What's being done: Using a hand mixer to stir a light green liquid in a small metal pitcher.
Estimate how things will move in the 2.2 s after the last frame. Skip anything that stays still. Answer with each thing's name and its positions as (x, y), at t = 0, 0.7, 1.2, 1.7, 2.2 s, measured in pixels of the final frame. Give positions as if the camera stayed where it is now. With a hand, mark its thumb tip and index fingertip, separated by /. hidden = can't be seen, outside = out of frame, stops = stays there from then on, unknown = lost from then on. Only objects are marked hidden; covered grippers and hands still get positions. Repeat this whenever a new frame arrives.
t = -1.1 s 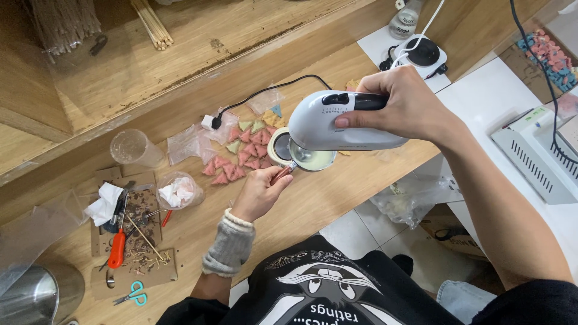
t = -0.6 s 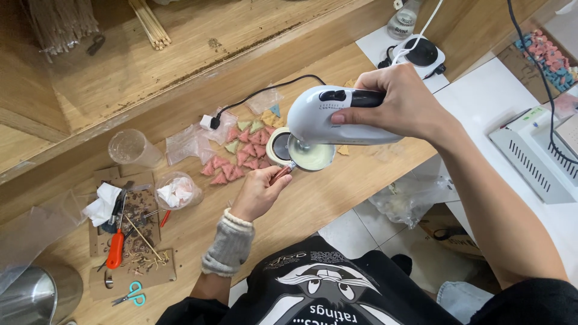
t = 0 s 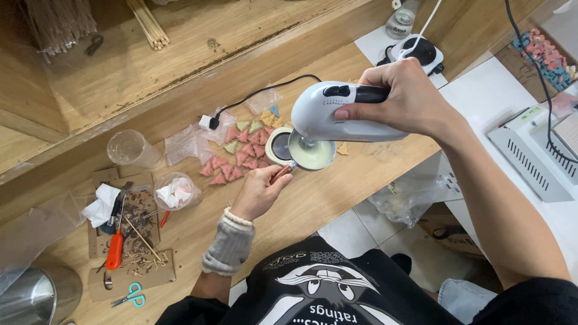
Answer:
white electric hand mixer: (348, 113) (344, 116) (354, 112) (360, 119) (355, 112)
right hand: (341, 117)/(359, 107) (340, 122)/(360, 111) (349, 117)/(366, 107) (355, 123)/(372, 111) (349, 116)/(366, 104)

